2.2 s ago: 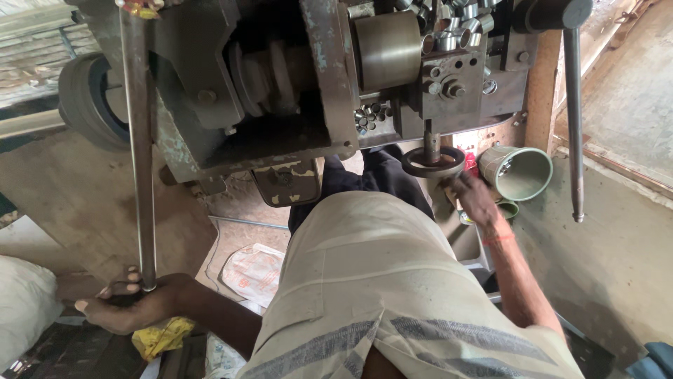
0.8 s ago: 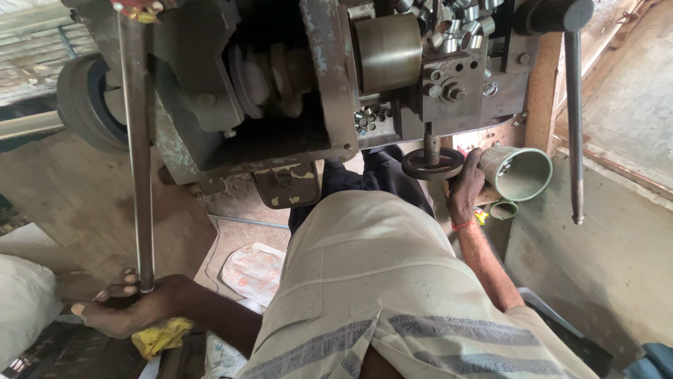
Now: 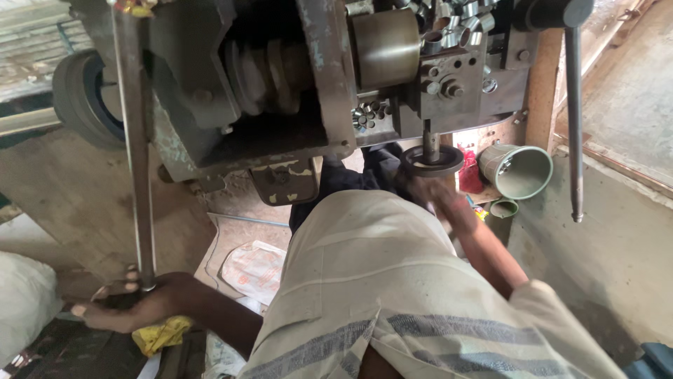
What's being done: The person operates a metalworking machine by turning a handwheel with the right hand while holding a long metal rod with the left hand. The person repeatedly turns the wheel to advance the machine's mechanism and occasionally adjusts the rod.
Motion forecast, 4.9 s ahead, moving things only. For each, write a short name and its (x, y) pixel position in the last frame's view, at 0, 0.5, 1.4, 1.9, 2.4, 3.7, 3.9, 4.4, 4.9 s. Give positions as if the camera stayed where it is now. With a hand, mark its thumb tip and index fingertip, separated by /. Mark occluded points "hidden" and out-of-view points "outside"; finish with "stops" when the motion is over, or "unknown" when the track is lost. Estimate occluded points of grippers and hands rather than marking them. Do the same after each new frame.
left hand: (125, 279)/(81, 310) (87, 313)/(106, 288) (111, 287)/(73, 312) (116, 286)/(75, 312) (83, 319)/(119, 298) (124, 283)/(83, 311) (114, 291)/(77, 312) (100, 318)/(117, 294) (82, 315)/(116, 295)
right hand: (411, 173)/(406, 165) (440, 179)/(434, 171) (469, 158)/(446, 163) (441, 185)/(433, 181) (408, 170)/(404, 162) (407, 179)/(408, 172) (453, 168)/(451, 163) (425, 163)/(424, 162) (406, 172)/(406, 169)

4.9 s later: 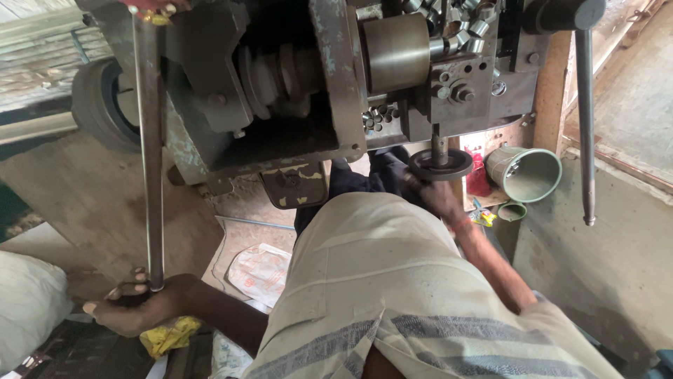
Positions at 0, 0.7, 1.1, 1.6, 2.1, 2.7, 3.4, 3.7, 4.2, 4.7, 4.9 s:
left hand: (92, 311)/(125, 291) (106, 305)/(121, 286) (124, 288)/(98, 301) (103, 313)/(134, 293) (105, 305)/(119, 287) (138, 280)/(97, 304) (123, 300)/(114, 301) (110, 304)/(117, 288) (117, 299)/(112, 291) (109, 304)/(118, 290) (110, 303)/(117, 287)
right hand: (412, 174)/(412, 170) (458, 166)/(445, 168) (455, 173)/(447, 171) (431, 165)/(427, 160) (419, 174)/(418, 170) (494, 148)/(465, 169) (444, 174)/(420, 170) (433, 172)/(414, 169) (428, 175)/(423, 182) (494, 149)/(466, 168) (470, 162)/(452, 162)

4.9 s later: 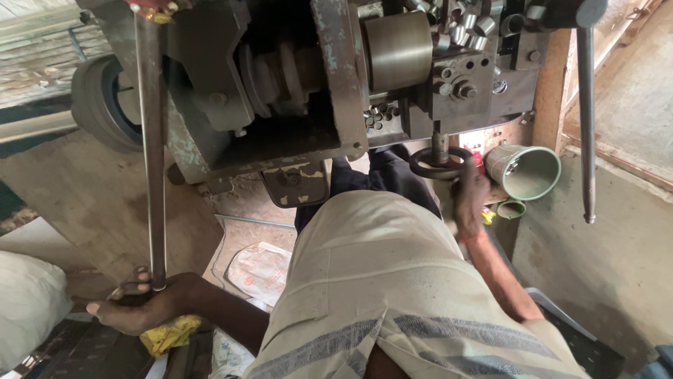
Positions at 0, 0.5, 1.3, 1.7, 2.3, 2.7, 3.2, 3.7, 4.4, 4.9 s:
left hand: (107, 305)/(113, 289) (126, 286)/(95, 299) (100, 310)/(127, 293) (105, 309)/(126, 290) (122, 295)/(105, 295) (102, 315)/(127, 289) (129, 293)/(103, 300) (115, 298)/(89, 298) (125, 287)/(84, 312) (128, 284)/(94, 308)
right hand: (467, 161)/(450, 162) (449, 189)/(436, 183) (431, 167)/(425, 161) (490, 153)/(456, 155) (422, 168)/(421, 162) (425, 175)/(419, 166) (451, 176)/(442, 166) (483, 156)/(453, 157) (428, 165)/(424, 161) (437, 171)/(426, 161)

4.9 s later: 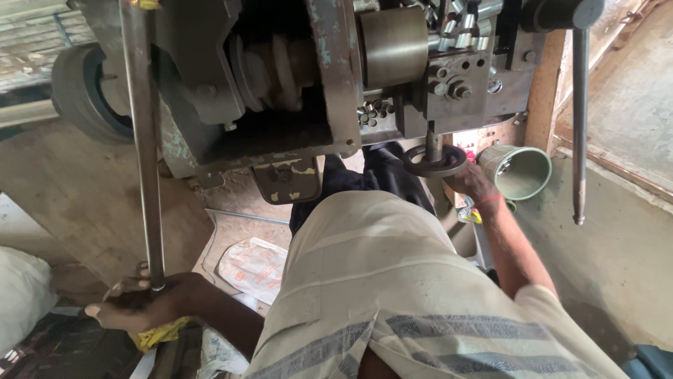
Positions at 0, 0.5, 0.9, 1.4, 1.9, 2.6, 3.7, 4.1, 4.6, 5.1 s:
left hand: (120, 278)/(84, 302) (114, 280)/(74, 305) (116, 283)/(71, 307) (109, 287)/(72, 301) (119, 274)/(70, 302) (118, 282)/(78, 301) (115, 284)/(76, 300) (102, 290)/(88, 295) (122, 272)/(78, 306) (104, 291)/(81, 291)
right hand: (434, 168)/(424, 158) (442, 167)/(437, 156) (474, 158)/(449, 161) (480, 152)/(457, 168) (451, 175)/(445, 170) (433, 184)/(427, 179) (443, 162)/(430, 168) (450, 177)/(442, 173) (417, 171)/(414, 164) (420, 173)/(416, 175)

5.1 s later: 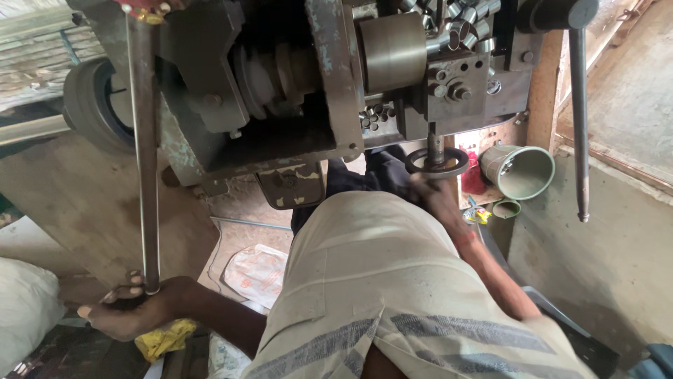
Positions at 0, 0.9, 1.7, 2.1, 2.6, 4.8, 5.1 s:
black handwheel: (436, 162) (438, 161) (429, 162) (415, 159) (419, 192) stops
long steel lever rod: (146, 151) (147, 147) (147, 155) (154, 175) (185, 206) (212, 220) (210, 219)
pile of shiny metal rings: (467, 26) (467, 26) (467, 26) (467, 26) (467, 26) outside (442, 1)
left hand: (107, 298)/(85, 299) (126, 284)/(89, 311) (151, 283)/(123, 302) (174, 271)/(181, 266) (212, 269)/(206, 253) (236, 270)/(229, 256) (234, 272)/(228, 257)
right hand: (419, 176)/(415, 179) (456, 162)/(440, 167) (442, 182)/(431, 180) (427, 167)/(424, 153) (466, 122)/(479, 99) outside outside

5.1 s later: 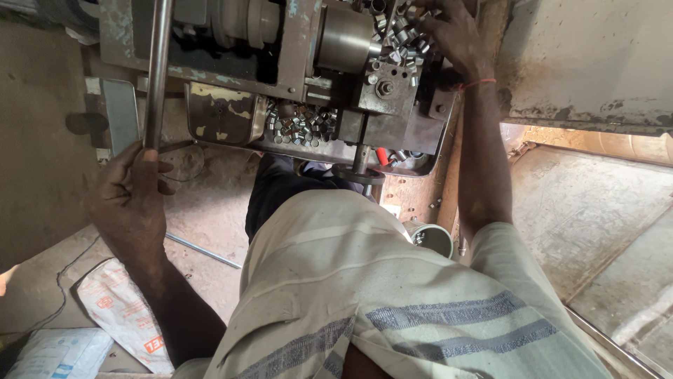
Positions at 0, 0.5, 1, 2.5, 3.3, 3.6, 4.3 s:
long steel lever rod: (158, 79) (157, 80) (157, 83) (155, 65) (150, 92) (150, 88) (151, 57)
pile of shiny metal rings: (401, 38) (403, 41) (403, 41) (389, 35) stops
left hand: (152, 152)/(148, 143) (151, 153)/(149, 146) (151, 154)/(148, 146) (146, 152)/(145, 145) (146, 158)/(143, 151) (145, 162)/(143, 156) (139, 155)/(138, 146)
right hand: (424, 22)/(425, 2) (435, 79)/(427, 6) (417, 82)/outside (387, 62)/(386, 23) (395, 40)/(391, 19) (398, 36)/(396, 16) (383, 50)/(372, 37)

